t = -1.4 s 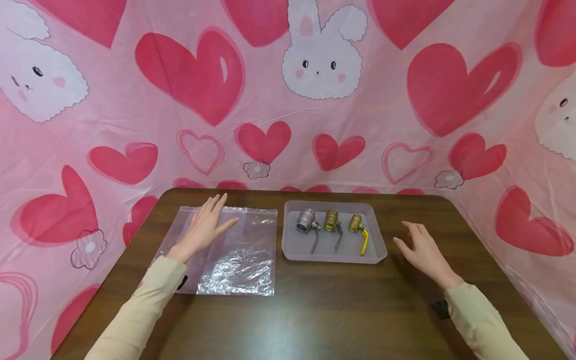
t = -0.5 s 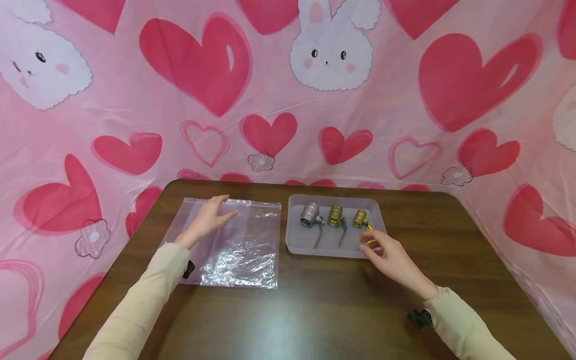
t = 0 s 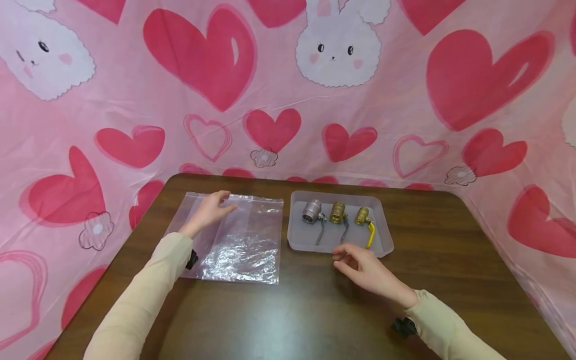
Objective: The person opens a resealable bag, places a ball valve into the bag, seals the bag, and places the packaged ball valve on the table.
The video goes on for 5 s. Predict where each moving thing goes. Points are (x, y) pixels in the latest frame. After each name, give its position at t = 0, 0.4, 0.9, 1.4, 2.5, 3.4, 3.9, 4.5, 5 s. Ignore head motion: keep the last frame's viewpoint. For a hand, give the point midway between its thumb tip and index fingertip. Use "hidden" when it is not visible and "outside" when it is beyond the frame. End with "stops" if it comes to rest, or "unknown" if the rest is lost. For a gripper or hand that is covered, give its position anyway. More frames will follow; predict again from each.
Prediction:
clear resealable plastic bag: (248, 239) (248, 239) (248, 239) (249, 238) (248, 238) (250, 239) (262, 247) (284, 256) (301, 265)
left hand: (231, 200) (229, 200) (228, 201) (227, 201) (228, 199) (224, 198) (239, 197) (260, 200) (272, 212)
right hand: (334, 263) (310, 273) (290, 272) (281, 269) (279, 265) (278, 270) (291, 278) (315, 289) (331, 300)

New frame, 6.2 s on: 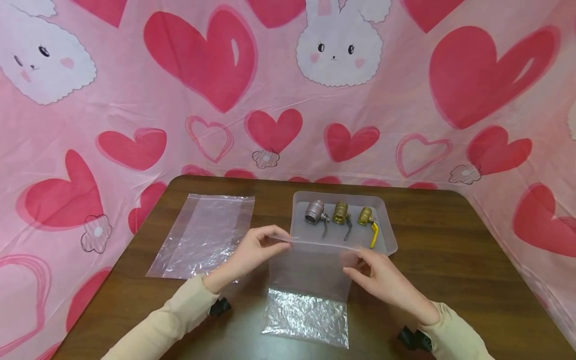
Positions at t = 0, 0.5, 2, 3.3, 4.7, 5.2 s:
clear resealable plastic bag: (309, 289) (310, 291) (308, 297) stops
left hand: (291, 245) (294, 252) (297, 264) (309, 270) (308, 280) (311, 274)
right hand: (344, 268) (345, 256) (335, 264) (330, 271) (327, 273) (331, 267)

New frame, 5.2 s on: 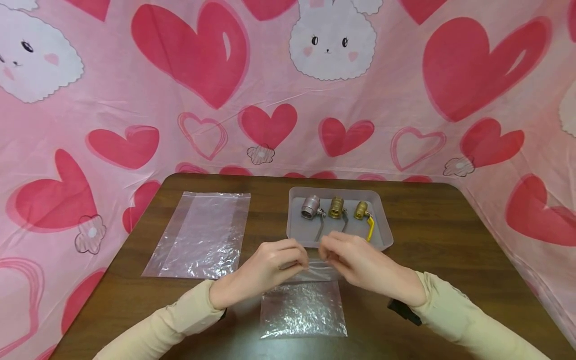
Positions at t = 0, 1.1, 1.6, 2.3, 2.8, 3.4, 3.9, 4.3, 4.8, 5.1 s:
left hand: (308, 270) (309, 276) (307, 276) (303, 270) (300, 268) (298, 262) (300, 266) (296, 267) (293, 268) (292, 262)
right hand: (328, 263) (327, 279) (329, 272) (334, 268) (339, 265) (341, 265) (336, 270) (333, 273) (337, 267) (340, 267)

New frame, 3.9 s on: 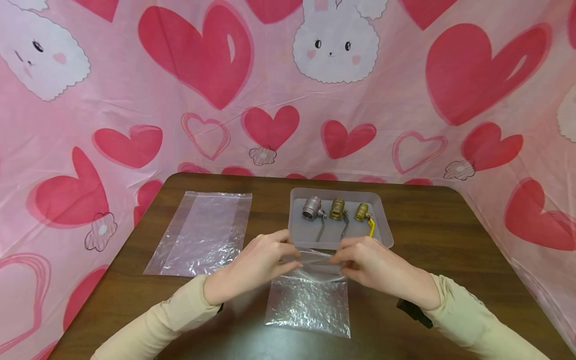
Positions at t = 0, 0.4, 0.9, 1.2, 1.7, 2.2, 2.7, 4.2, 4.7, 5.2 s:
right hand: (336, 271) (333, 273) (337, 268) (340, 267) (340, 273) (339, 268) (357, 225) (369, 212) (370, 218) (369, 219)

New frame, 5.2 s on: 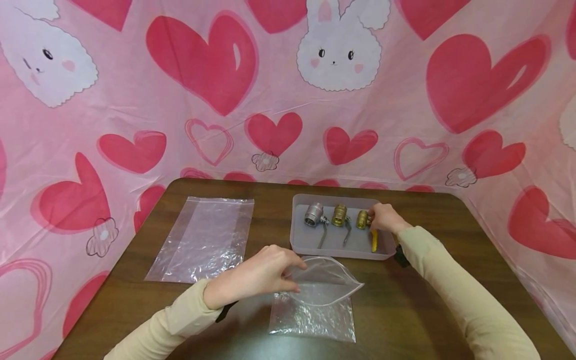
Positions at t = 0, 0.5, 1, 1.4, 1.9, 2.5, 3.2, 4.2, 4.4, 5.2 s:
brass ball valve with yellow handle: (364, 222) (364, 222) (363, 225) (361, 225) (360, 227) (359, 225) (362, 217) (348, 217) (346, 218) (338, 223)
right hand: (372, 225) (372, 226) (372, 228) (369, 229) (369, 232) (366, 229) (368, 220) (356, 222) (354, 222) (346, 229)

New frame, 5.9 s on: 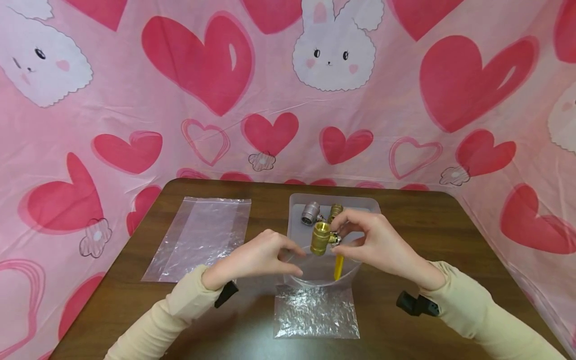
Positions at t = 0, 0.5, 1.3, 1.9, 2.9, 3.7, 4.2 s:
clear resealable plastic bag: (317, 293) (315, 293) (318, 302) stops
brass ball valve with yellow handle: (325, 240) (323, 251) (317, 272) (314, 281) hidden (316, 290) (317, 291)
left hand: (304, 270) (303, 267) (307, 268) (308, 272) (308, 274) (310, 274) (312, 279)
right hand: (333, 245) (330, 256) (326, 271) (315, 284) (310, 289) (343, 284) (361, 278)

